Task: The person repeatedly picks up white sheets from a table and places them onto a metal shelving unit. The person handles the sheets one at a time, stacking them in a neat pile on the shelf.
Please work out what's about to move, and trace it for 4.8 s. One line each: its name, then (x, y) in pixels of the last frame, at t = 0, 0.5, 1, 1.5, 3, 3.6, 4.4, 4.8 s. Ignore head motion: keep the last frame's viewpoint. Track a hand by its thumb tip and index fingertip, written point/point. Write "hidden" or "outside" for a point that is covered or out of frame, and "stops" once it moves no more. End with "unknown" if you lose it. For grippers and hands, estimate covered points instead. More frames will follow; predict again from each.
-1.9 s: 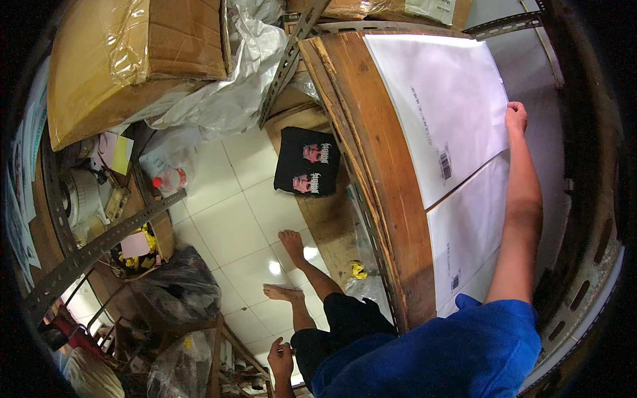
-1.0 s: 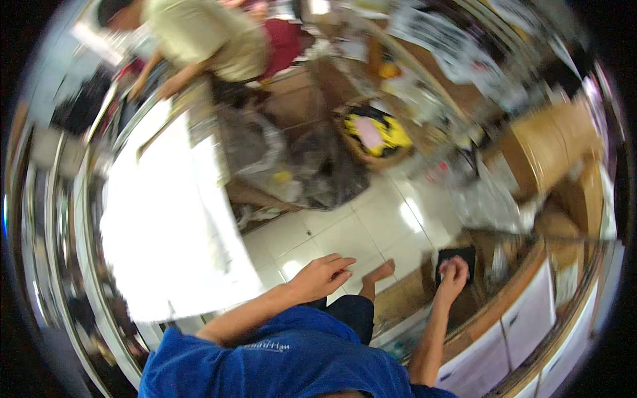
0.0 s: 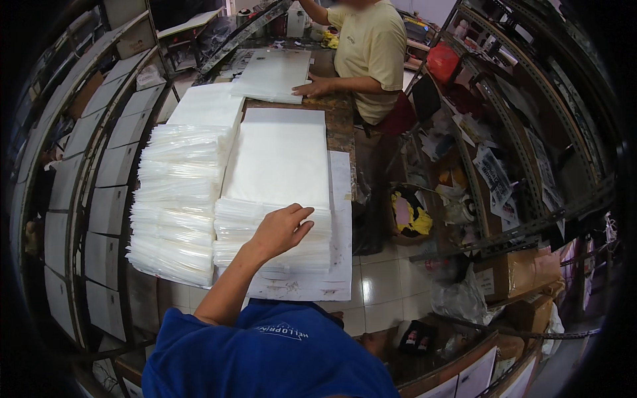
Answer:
white printed sheet: (273, 75) (273, 75) (250, 109) (265, 110) outside outside outside outside
left hand: (309, 224)/(309, 213) (277, 184)/(273, 171) (246, 133)/(252, 113) (270, 128)/(270, 126) (320, 326)/(322, 321) (324, 330)/(323, 325) (356, 331)/(360, 324) (297, 239)/(301, 229)
right hand: (366, 334)/(361, 337) (366, 333)/(362, 335) (358, 344)/(358, 345) (361, 342)/(359, 342) outside outside (436, 371)/(439, 368) (361, 338)/(362, 335)

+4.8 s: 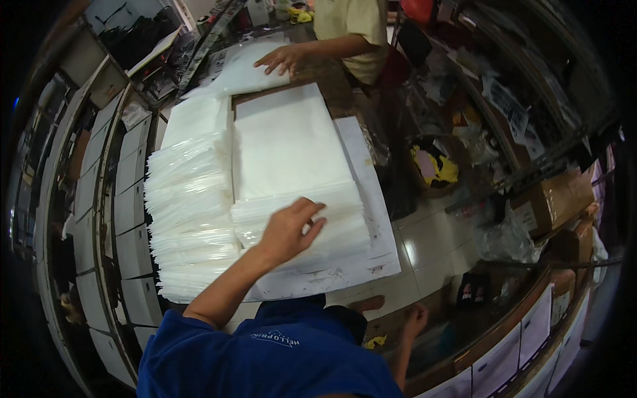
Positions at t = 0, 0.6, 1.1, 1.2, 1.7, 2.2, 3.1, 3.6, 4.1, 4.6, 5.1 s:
white printed sheet: (239, 72) (232, 109) (366, 144) (411, 214) (440, 354) outside outside outside stops
left hand: (322, 221)/(323, 209) (245, 133)/(250, 128) (379, 160)/(386, 157) (427, 207)/(431, 203) (403, 359)/(429, 351) (323, 328)/(328, 322) (330, 334)/(334, 328) (344, 320)/(355, 311) (251, 223)/(256, 205) (240, 216)/(243, 198) (231, 164)/(227, 142)
right hand: (417, 307)/(417, 304) (394, 336)/(394, 334) (380, 285)/(390, 277) (380, 282)/(393, 274) (426, 396)/(430, 393) outside outside (416, 345)/(416, 342) (331, 346)/(330, 346) (338, 349)/(339, 349) (326, 355)/(325, 356)

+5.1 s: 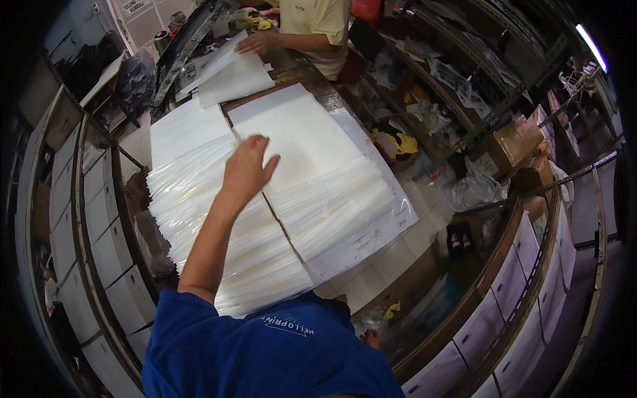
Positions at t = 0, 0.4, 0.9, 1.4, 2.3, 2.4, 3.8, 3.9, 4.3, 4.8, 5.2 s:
white printed sheet: (227, 72) (232, 97) (210, 117) (386, 232) (406, 379) (409, 382) (436, 375) stops
white printed sheet: hidden hidden hidden hidden hidden hidden (231, 73) (231, 73) (231, 73) (231, 73) (232, 101)
left hand: (273, 157)/(265, 138) (247, 135)/(249, 130) (245, 115)/(243, 117) (436, 228)/(447, 210) (319, 330)/(321, 322) (318, 331)/(320, 323) (356, 301)/(362, 287) (346, 276)/(351, 260) (292, 224)/(291, 206) (265, 156)/(255, 133) (247, 133)/(248, 127)
right hand: (369, 328)/(368, 330) (367, 334)/(366, 335) (366, 328)/(363, 328) (393, 268)/(401, 260) outside outside (406, 312)/(406, 309) (386, 305)/(386, 302) (372, 333)/(370, 332) (364, 328)/(364, 326) (362, 345)/(362, 344)

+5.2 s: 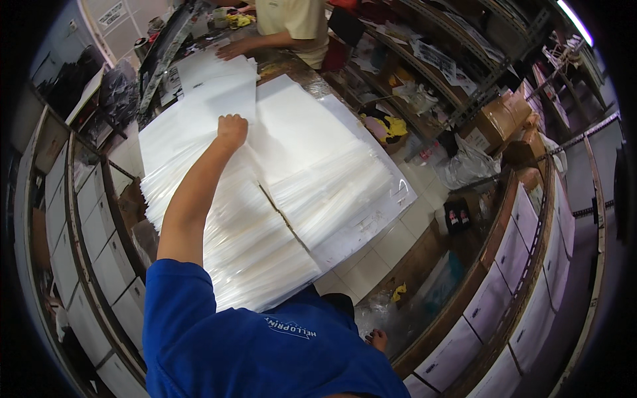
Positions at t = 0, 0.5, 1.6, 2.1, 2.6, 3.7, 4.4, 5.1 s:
white printed sheet: (219, 99) (278, 92) (370, 381) outside outside outside stops
white printed sheet: hidden hidden hidden hidden hidden (213, 90) (228, 98) (395, 337)
left hand: (239, 128)/(239, 122) (351, 122)/(352, 114) (355, 345)/(366, 327) (272, 333)/(276, 324) (276, 335)/(278, 327) (293, 232)/(296, 212) (237, 123)/(238, 119) (411, 304)/(443, 282)
right hand: (374, 330)/(374, 329) (386, 291)/(390, 284) outside outside outside (368, 315)/(367, 314) (352, 354)/(349, 354) (368, 338)/(379, 338)

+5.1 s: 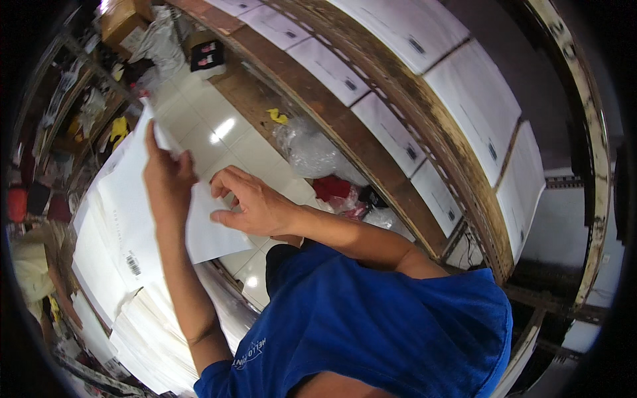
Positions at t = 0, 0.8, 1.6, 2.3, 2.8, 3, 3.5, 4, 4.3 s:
white printed sheet: (159, 214) (403, 216) (465, 189) (464, 184) (446, 189) stops
white printed sheet: hidden hidden hidden hidden (102, 359) (102, 359) (92, 318) (105, 322) (166, 328)
left hand: (183, 157)/(151, 125) (333, 261)/(323, 246) (318, 290)/(309, 282) (322, 286)/(313, 277) (285, 312)/(268, 301) (190, 358)/(172, 355) (108, 303)/(102, 300) (75, 281)/(66, 267) (148, 302)/(109, 256)
right hand: (223, 208)/(223, 193) (454, 207)/(453, 207) (492, 159)/(494, 160) (490, 149)/(492, 148) (386, 188)/(384, 189) (348, 220)/(346, 219) (328, 262)/(327, 261) (258, 315)/(251, 300) (207, 385)/(187, 367)

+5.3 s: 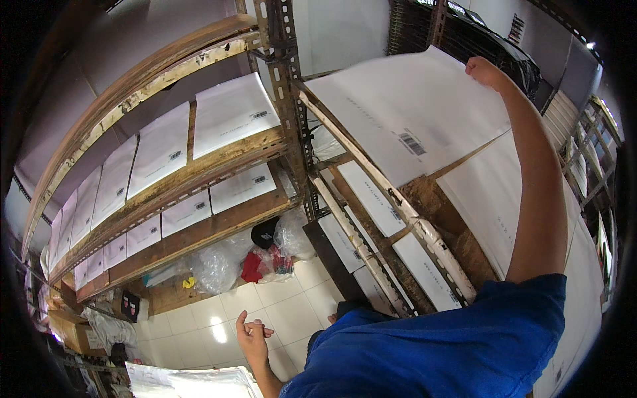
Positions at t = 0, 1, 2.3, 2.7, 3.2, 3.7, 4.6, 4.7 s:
white printed sheet: (413, 109) (423, 96) stops
left hand: (256, 321)/(245, 313) (257, 333)/(244, 323) outside outside outside unknown
right hand: (472, 73)/(468, 72) (459, 54)/(459, 51) (301, 353)/(306, 353) (385, 358)/(385, 354) (313, 355)/(311, 353) (331, 360)/(329, 356) outside outside

